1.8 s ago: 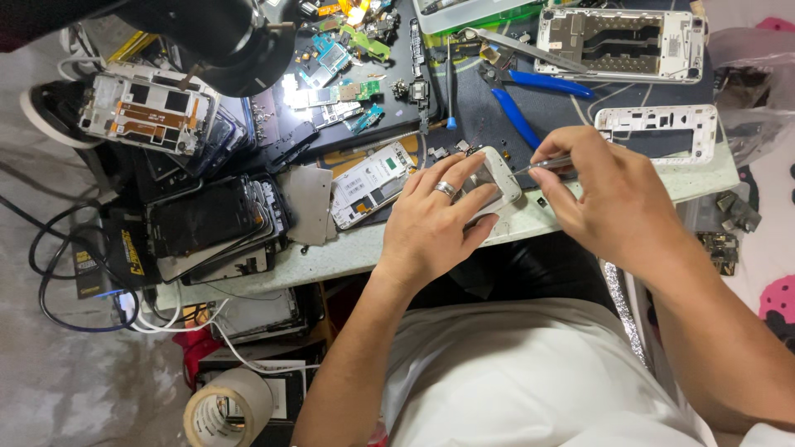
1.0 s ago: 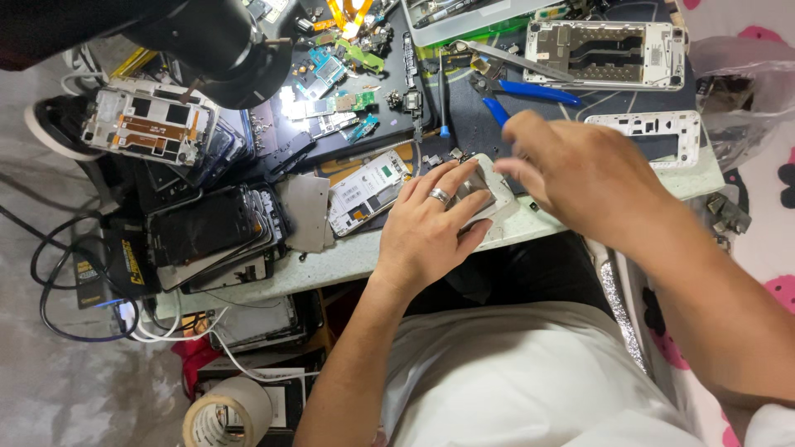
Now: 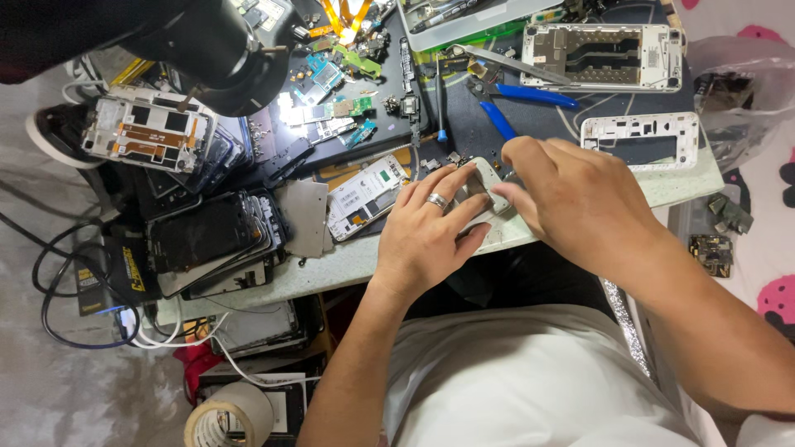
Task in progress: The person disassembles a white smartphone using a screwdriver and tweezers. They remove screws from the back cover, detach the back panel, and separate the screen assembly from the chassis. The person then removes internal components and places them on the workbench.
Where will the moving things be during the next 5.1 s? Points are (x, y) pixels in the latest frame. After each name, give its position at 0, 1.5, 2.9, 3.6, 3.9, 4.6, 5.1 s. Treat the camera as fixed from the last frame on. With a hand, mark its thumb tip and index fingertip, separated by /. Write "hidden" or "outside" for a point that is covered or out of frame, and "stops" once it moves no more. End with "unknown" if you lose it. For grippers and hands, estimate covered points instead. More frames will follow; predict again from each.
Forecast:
silver screwdriver with red cap: (509, 174) (517, 173) (527, 173) (527, 174) (514, 182) stops
right hand: (502, 191)/(518, 160) (509, 185)/(518, 158) (508, 180)/(529, 161) (511, 177)/(531, 160) (517, 194)/(515, 167) (511, 185)/(523, 160) (509, 193)/(521, 159)

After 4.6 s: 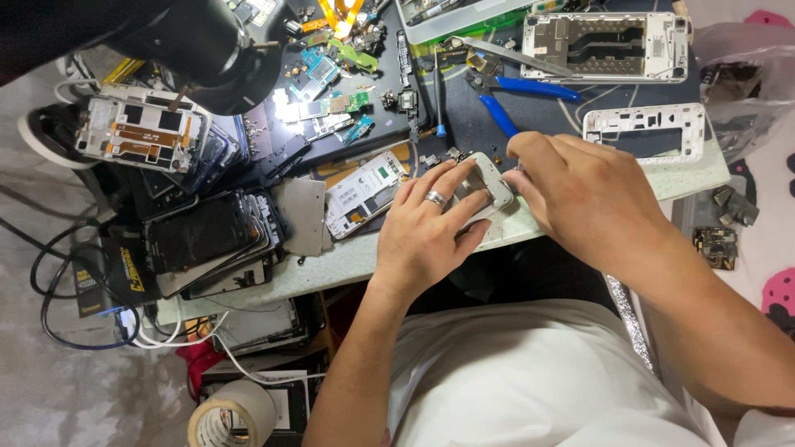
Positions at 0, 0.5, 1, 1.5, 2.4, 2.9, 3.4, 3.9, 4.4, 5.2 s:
white smartphone: (466, 196) (465, 196) (465, 197) (467, 198) (470, 186) (450, 206) stops
silver screwdriver with red cap: (518, 168) (515, 171) (516, 170) (518, 171) (535, 166) (561, 184) (568, 192) (567, 195) (562, 200) (556, 202)
left hand: (485, 223)/(485, 194) (486, 223)/(486, 193) (486, 224)/(486, 194) (487, 223)/(487, 193) (481, 198)/(477, 185) (423, 130)/(420, 135) (389, 93)/(385, 89) (439, 201)/(448, 237) (489, 283)/(486, 296) (497, 292)/(491, 272)
right hand: (508, 178)/(520, 152) (506, 187)/(518, 152) (502, 180)/(521, 152) (502, 183)/(524, 153) (518, 181)/(527, 152) (540, 187)/(573, 165) (552, 199)/(580, 175) (549, 199)/(575, 176) (545, 205)/(572, 180) (537, 206)/(561, 179)

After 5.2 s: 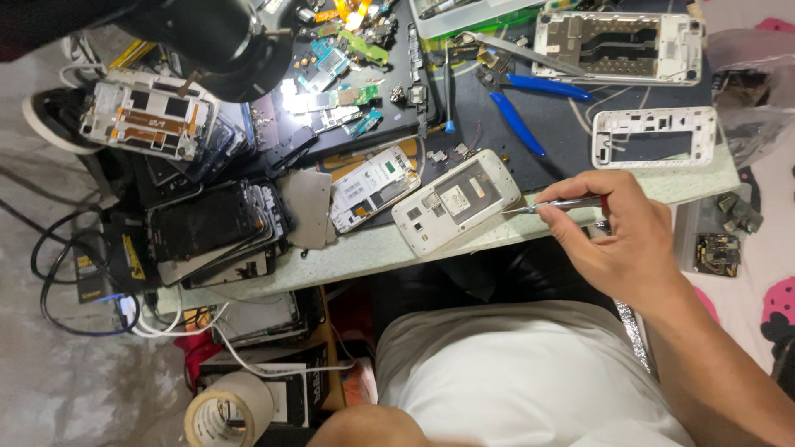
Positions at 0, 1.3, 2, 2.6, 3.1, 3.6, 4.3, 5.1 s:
silver screwdriver with red cap: (563, 205) (549, 197) (528, 193) (528, 194) (531, 193) (526, 198) (521, 200) (527, 197)
left hand: (504, 290)/(499, 271) (492, 224)/(485, 206) stops
right hand: (544, 208)/(570, 182) (530, 202)/(554, 177) (517, 207)/(532, 180) (514, 202)/(537, 185) (519, 205)/(540, 182) (521, 215)/(535, 186) (522, 212)/(528, 188) (516, 212)/(536, 189)

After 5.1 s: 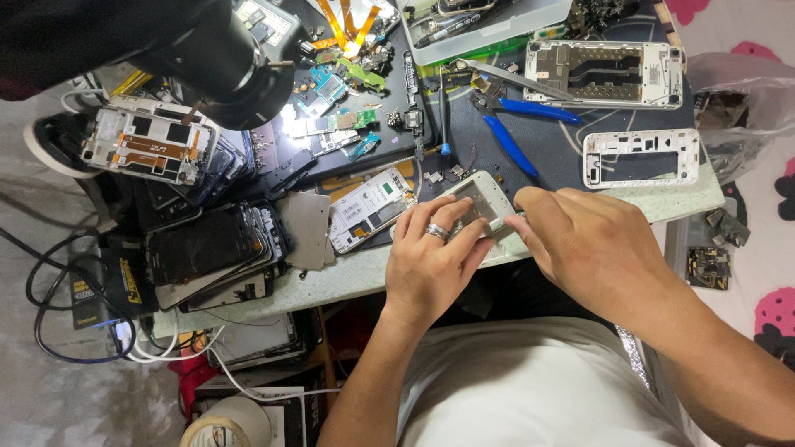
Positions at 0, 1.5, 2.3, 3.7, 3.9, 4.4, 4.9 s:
left hand: (489, 244)/(481, 224) (491, 242)/(483, 222) (491, 244)/(484, 222) (494, 236)/(483, 225) (498, 232)/(498, 216) (501, 219)/(500, 215) (509, 216)/(499, 212)

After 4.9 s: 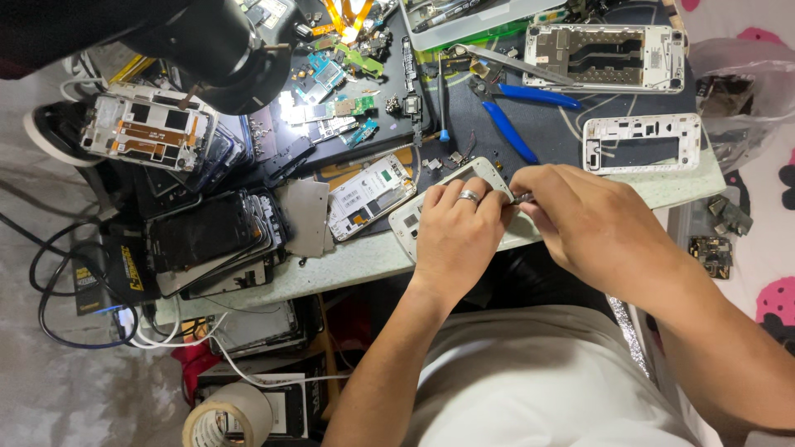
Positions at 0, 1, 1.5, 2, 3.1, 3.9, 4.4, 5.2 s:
white smartphone: (452, 207) (449, 212) (442, 215) (442, 215) (420, 220) (434, 227) (447, 222) (448, 219)
silver screwdriver with red cap: (522, 199) (554, 186) (579, 189) (562, 198) (504, 154) (493, 202) (505, 220) (488, 123)
left hand: (508, 208)/(499, 204) (504, 207)/(495, 207) (457, 188)/(457, 184) (379, 90)/(377, 85) (444, 262)/(379, 199) (442, 271)/(382, 203) (441, 269)/(395, 210) (432, 259)/(428, 260)
right hand: (523, 212)/(522, 183) (541, 203)/(551, 176) (563, 190)/(598, 166) (544, 198)/(577, 181) (504, 168)/(510, 142) (484, 204)/(503, 179) (496, 221)/(516, 201) (509, 126)/(506, 119)

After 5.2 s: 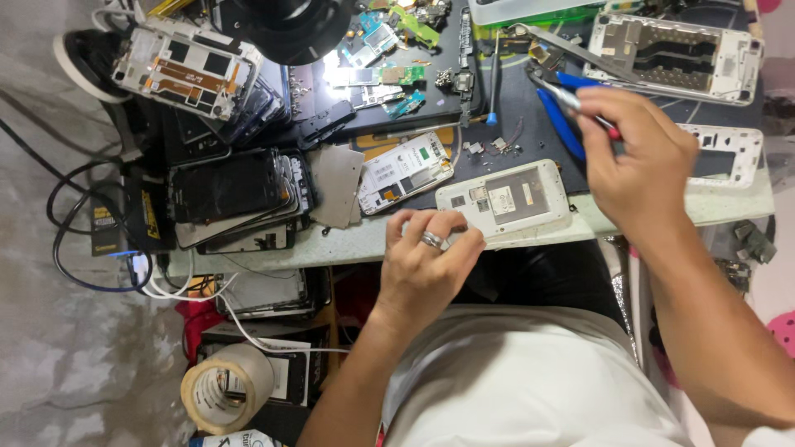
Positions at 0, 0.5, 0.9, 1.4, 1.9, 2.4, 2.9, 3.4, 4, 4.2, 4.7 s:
silver screwdriver with red cap: (574, 103) (518, 52) (507, 71) stops
metal tweezers: (579, 53) (579, 53) (564, 31) (575, 35) (533, 178) (523, 216) (513, 232) (499, 205) (504, 187) (506, 187) (529, 172)
left hand: (477, 240)/(474, 240) (488, 235)/(475, 198) (487, 237)/(475, 199) (486, 236)/(477, 198) (482, 235)/(471, 197) (482, 233)/(473, 196) (482, 234)/(475, 196) (481, 230)/(478, 210) (485, 228)/(471, 215) (484, 229)/(471, 219) (481, 230)/(468, 223)
right hand: (588, 112)/(588, 102) (533, 84)/(528, 66) (585, 54)/(587, 44) (611, 61)/(599, 54) (580, 199)/(547, 179) (561, 246)/(529, 216) (552, 281)/(526, 237) (536, 202)/(520, 207) (522, 180)/(508, 176) (522, 182)/(508, 176) (542, 185)/(541, 172)

